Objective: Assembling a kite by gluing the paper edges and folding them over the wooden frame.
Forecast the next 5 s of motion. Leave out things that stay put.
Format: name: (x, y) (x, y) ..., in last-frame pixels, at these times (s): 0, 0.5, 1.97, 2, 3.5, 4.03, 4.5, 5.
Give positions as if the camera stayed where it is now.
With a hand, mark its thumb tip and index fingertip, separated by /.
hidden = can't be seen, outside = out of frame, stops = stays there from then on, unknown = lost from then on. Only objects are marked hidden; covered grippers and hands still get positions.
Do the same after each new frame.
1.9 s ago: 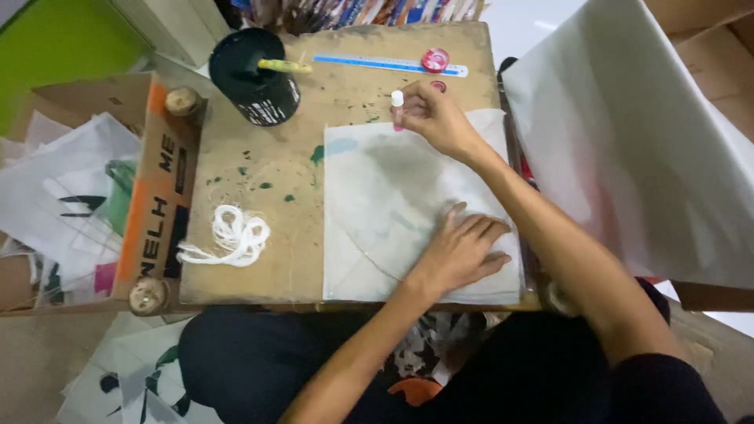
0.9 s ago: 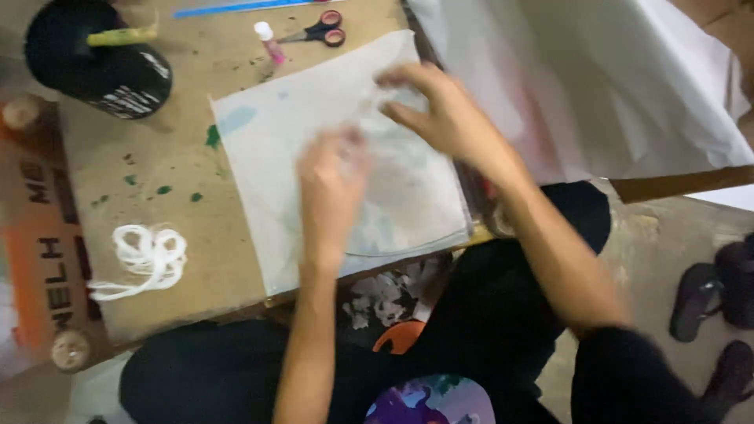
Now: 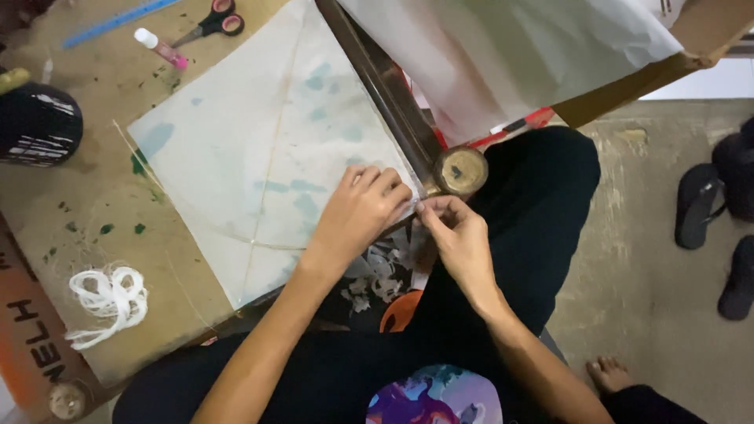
left hand: (407, 199)/(400, 196) (417, 187)/(414, 181) (405, 188)/(416, 178) (405, 188)/(415, 178) (401, 186)/(398, 188) (388, 198)/(390, 195) (383, 217)/(386, 204) (370, 200)/(389, 185)
right hand: (418, 209)/(418, 210) (421, 207)/(424, 206) (422, 211)/(426, 215) (422, 211)/(426, 215) (412, 205)/(424, 217) (408, 205)/(409, 203) (391, 180)/(398, 176) (415, 208)/(419, 192)

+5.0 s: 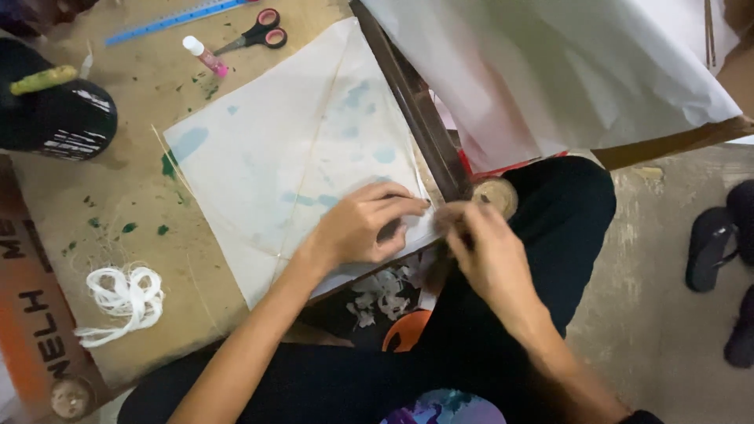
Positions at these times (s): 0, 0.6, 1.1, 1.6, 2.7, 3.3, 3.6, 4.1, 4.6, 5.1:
white paper kite with stick frame: (302, 165) (300, 170) (315, 183) (310, 184) (318, 184) (310, 192) stops
left hand: (399, 223)/(420, 209) (410, 211)/(422, 197) (407, 143)/(411, 140) (406, 148)/(414, 148) (372, 67)/(378, 52) (342, 49)/(336, 28) (343, 42)/(340, 18) (345, 45)/(344, 19) (344, 44)/(346, 15) (335, 38)/(342, 18)
right hand: (444, 234)/(449, 218) (437, 231)/(434, 212) (435, 214)/(433, 191) (429, 213)/(432, 189) (424, 169)/(436, 136) (357, 30)/(347, 1) (346, 31)/(340, 4) (357, 48)/(355, 24) (359, 62)/(358, 39) (367, 69)/(365, 42)

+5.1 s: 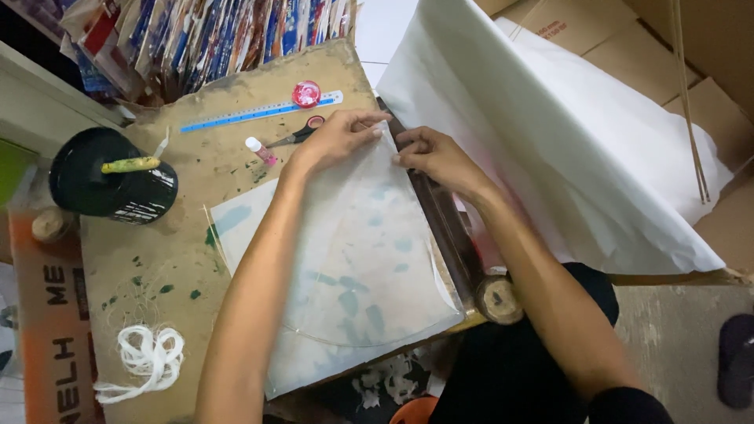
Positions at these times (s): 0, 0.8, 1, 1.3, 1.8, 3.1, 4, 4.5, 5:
left hand: (376, 136)/(383, 122) (384, 142)/(388, 134) (387, 148)/(389, 142) (393, 146)/(383, 142) (388, 146)/(388, 132) (384, 142)/(391, 132) (393, 152)/(392, 148) (398, 165)/(396, 163) (397, 169)/(396, 162)
right hand: (399, 163)/(400, 141) (400, 173)/(397, 159) (402, 176)/(397, 159) (400, 179)/(396, 164) (397, 178)/(405, 161) (399, 172)/(398, 173) (408, 191)/(410, 187) (406, 191)/(412, 185) (404, 189)/(412, 180)

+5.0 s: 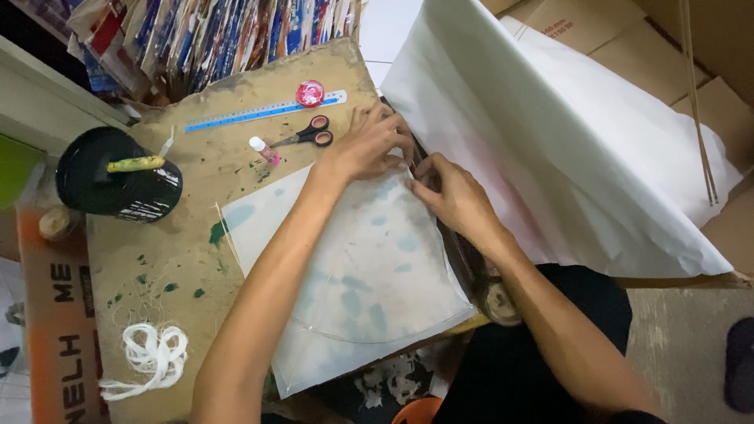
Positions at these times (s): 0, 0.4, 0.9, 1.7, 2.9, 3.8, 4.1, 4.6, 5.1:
white paper kite with stick frame: (345, 253) (346, 254) (346, 254) (350, 252) (346, 245) (346, 239) stops
left hand: (404, 166)/(403, 159) (403, 168)/(400, 160) (403, 168)/(403, 165) (412, 173)/(409, 172) (416, 171)/(412, 168) (419, 182)/(421, 177) stops
right hand: (411, 187)/(419, 178) (415, 180)/(414, 182) (419, 201)/(421, 195) (424, 203)/(424, 191) (423, 183)/(423, 190) (432, 209)/(436, 210) (452, 208)/(449, 224) (452, 231)/(450, 227) (450, 239)/(450, 224)

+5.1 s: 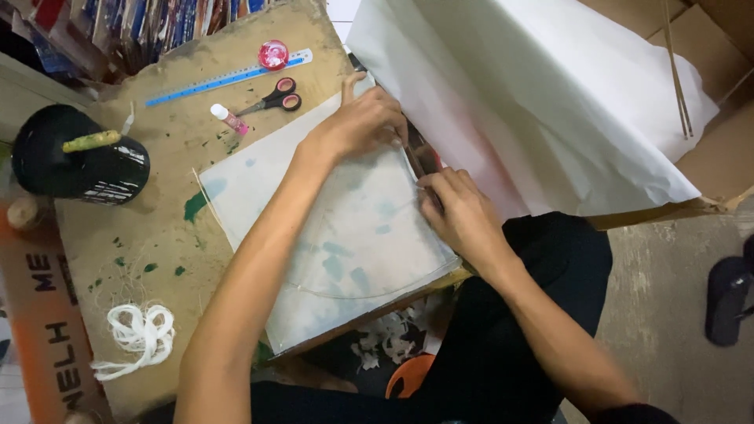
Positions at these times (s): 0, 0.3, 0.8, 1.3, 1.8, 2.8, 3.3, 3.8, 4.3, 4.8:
white paper kite with stick frame: (326, 213) (327, 209) (327, 208) (327, 208) (325, 208) (327, 209) (329, 209) (333, 236) (334, 247) (332, 234)
left hand: (388, 145)/(399, 142) (387, 140)/(399, 138) (406, 164)/(408, 161) (402, 161)/(405, 161) (400, 157)/(402, 158) (421, 181)/(412, 176) (409, 161)/(403, 156) (395, 153)/(398, 147) (385, 137)/(385, 134) (386, 132)/(386, 126)
right hand: (425, 202)/(423, 186) (440, 187)/(434, 180) (432, 194)/(428, 203) (430, 210)/(428, 209) (436, 217)/(433, 218) (434, 210)/(429, 210) (422, 183)/(422, 184) (413, 174)/(411, 175) (401, 153)/(397, 156) (403, 162)/(402, 165)

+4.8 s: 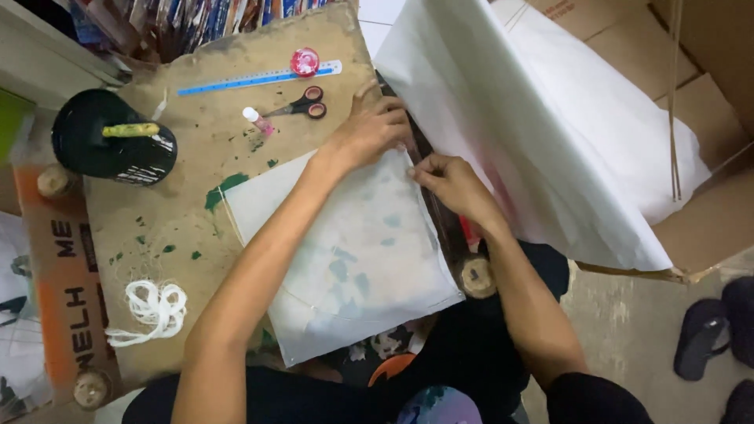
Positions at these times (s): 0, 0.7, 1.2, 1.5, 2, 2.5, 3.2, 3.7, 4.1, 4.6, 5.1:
white paper kite with stick frame: (342, 238) (335, 252) (328, 249) (325, 247) (327, 243) (323, 241) (327, 245) (339, 244) (328, 250) (348, 242) (325, 228)
left hand: (405, 148)/(405, 141) (414, 157)/(392, 159) (417, 177)/(405, 172) (428, 213)/(400, 187) (443, 266)/(423, 226) (451, 304)/(421, 262) (434, 317)/(435, 292) (421, 337)/(437, 318) (391, 362)/(403, 341) (304, 361)/(315, 352) (388, 287)/(394, 267)
right hand: (418, 179)/(416, 181) (415, 203)/(419, 201) (416, 158)/(419, 166) (414, 161)/(416, 165) (410, 151)/(410, 151) (401, 147)/(406, 152) (402, 146)/(404, 150) (421, 147)/(421, 154) (433, 171)/(433, 178) (466, 285)/(470, 272) (425, 292)/(436, 278)

